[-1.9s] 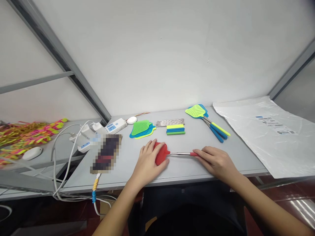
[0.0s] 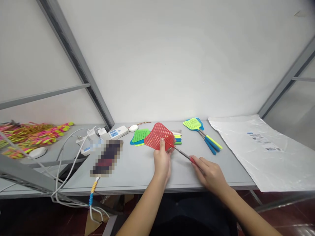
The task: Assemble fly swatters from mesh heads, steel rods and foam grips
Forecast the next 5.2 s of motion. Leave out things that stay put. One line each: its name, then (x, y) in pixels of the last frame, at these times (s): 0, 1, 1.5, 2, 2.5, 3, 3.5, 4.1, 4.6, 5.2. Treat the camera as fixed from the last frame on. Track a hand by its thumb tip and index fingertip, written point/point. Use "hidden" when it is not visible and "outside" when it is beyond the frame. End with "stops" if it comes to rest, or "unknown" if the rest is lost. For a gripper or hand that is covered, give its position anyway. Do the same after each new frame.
red telescopic fly swatter: (178, 150) (154, 156) (158, 158) (156, 151) (171, 153) (170, 157) (168, 154) (152, 146) (147, 144) (139, 143)
left hand: (163, 139)/(170, 137) (144, 150)/(153, 148) (150, 152)/(158, 153) (134, 139)/(142, 139) (162, 148)/(169, 149) (155, 150)/(162, 151) (139, 145)/(146, 144) (157, 144)/(166, 149) (134, 135)/(141, 140) (146, 141)/(157, 141)
right hand: (195, 165)/(190, 157) (165, 165)/(163, 167) (172, 169)/(168, 169) (186, 167)/(182, 171) (188, 164)/(187, 167) (185, 165)/(188, 169) (196, 169)/(197, 171) (191, 163)/(193, 166) (195, 164)/(198, 169) (194, 162)/(196, 164)

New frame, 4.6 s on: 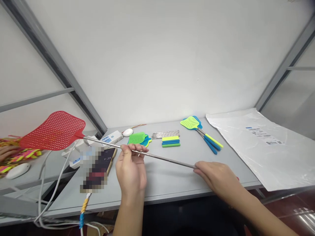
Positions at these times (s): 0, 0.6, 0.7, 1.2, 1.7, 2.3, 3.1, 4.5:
red telescopic fly swatter: (141, 153) (131, 152) (130, 152) (122, 144) (119, 136) (110, 134) (113, 135) (113, 119)
left hand: (124, 145)/(134, 150) (139, 151)/(152, 148) (158, 154)/(170, 155) (135, 144)/(145, 148) (138, 138)/(151, 140) (155, 144)/(164, 146) (159, 144)/(167, 148) (150, 125)/(156, 136)
right hand: (196, 170)/(200, 175) (195, 167)/(198, 169) (193, 167)/(194, 167) (198, 165)/(202, 169) (203, 160)/(204, 161) (202, 160)/(202, 162) (201, 161)/(202, 164) (181, 146)/(181, 149)

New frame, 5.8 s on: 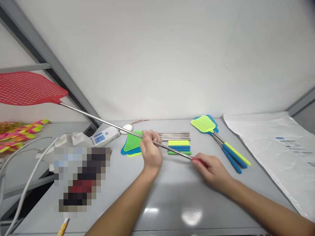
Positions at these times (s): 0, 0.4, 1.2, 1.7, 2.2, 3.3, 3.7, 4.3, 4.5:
red telescopic fly swatter: (123, 129) (128, 135) (154, 139) (160, 148) (162, 148) (174, 153) (195, 140) (227, 129) (223, 133)
left hand: (145, 132)/(156, 146) (106, 124)/(123, 132) (147, 131)/(159, 138) (146, 134)/(160, 134) (144, 137)/(160, 143) (165, 140)/(179, 149) (179, 143)/(179, 141) (173, 137)/(177, 144) (172, 136)/(176, 144)
right hand: (193, 162)/(194, 168) (192, 163)/(195, 170) (194, 161)/(201, 168) (194, 162)/(198, 168) (193, 163)/(198, 170) (191, 164)/(190, 161) (204, 154)/(198, 155) (231, 135)/(231, 140) (228, 137)/(229, 142)

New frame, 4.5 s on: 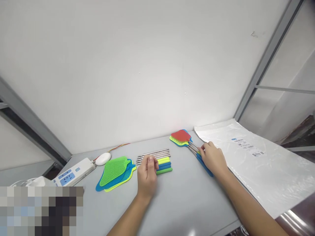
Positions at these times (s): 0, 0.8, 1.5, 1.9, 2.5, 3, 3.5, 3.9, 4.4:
red telescopic fly swatter: (193, 146) (193, 148) (191, 150) (190, 153) stops
steel rod: hidden hidden hidden hidden (159, 154) (167, 141) (160, 186) (158, 179) (163, 165)
green foam grip: (164, 171) (164, 171) (164, 171) (164, 171) (164, 171) (164, 171) (164, 184) (161, 171) (164, 161)
left hand: (152, 158)/(157, 165) (145, 156)/(150, 164) (148, 158)/(149, 155) (149, 159)/(150, 156) (152, 160)/(152, 158) (156, 160)/(157, 160) (151, 158)/(153, 157) (145, 155)/(149, 155) (162, 165)/(171, 161)
right hand: (200, 147)/(202, 151) (196, 152)/(203, 153) (194, 157)/(199, 151) (168, 156)/(169, 156) (154, 153)/(156, 155) (166, 147)/(164, 145) (164, 188)/(167, 184) (167, 179)/(164, 175) (164, 169)/(162, 164)

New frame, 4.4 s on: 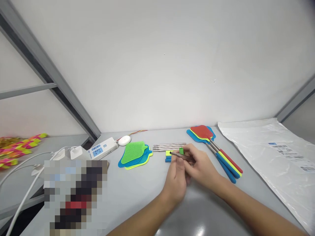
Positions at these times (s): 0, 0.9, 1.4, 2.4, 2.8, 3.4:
steel rod: (181, 156) (218, 141) (216, 141) (189, 150) (188, 149) (189, 155)
green foam grip: (181, 151) (189, 169) (189, 170) (185, 168) stops
left hand: (180, 156)/(189, 153) (199, 166)/(193, 176) (200, 165)/(198, 174) (197, 167)/(193, 175) (196, 164)/(201, 167) (195, 166)/(201, 160)
right hand: (182, 160)/(179, 154) (212, 135)/(204, 144) (206, 139)/(197, 148) (186, 153)/(183, 156) (185, 153)/(184, 160) (187, 160)/(184, 166)

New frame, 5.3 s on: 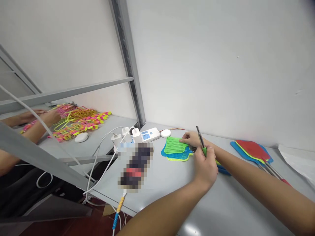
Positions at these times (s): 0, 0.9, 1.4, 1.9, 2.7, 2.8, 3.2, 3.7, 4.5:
steel rod: (201, 140) (242, 177) (244, 177) (242, 175) (241, 176) (241, 176) (240, 174) (246, 172) (241, 168)
green foam grip: (206, 153) (237, 209) (236, 208) (235, 206) (236, 210) (235, 209) (233, 209) (230, 205) (236, 205)
green mesh swatter head: (175, 146) (265, 141) (263, 140) (256, 144) (268, 143) (267, 144) (264, 142) (280, 145) (257, 136)
left hand: (211, 145)/(211, 152) (258, 185)/(250, 198) (259, 183)/(251, 196) (255, 178)/(249, 192) (255, 179)/(250, 194) (255, 179)/(249, 194) (253, 174)/(246, 190) (251, 171)/(247, 191) (238, 160)/(244, 181)
right hand: (179, 141)/(184, 141) (270, 149)/(262, 143) (265, 150)/(253, 147) (255, 153)/(251, 149) (266, 152)/(263, 151) (264, 153)/(262, 152) (262, 152)/(256, 149) (267, 147)/(253, 145) (255, 152)/(236, 151)

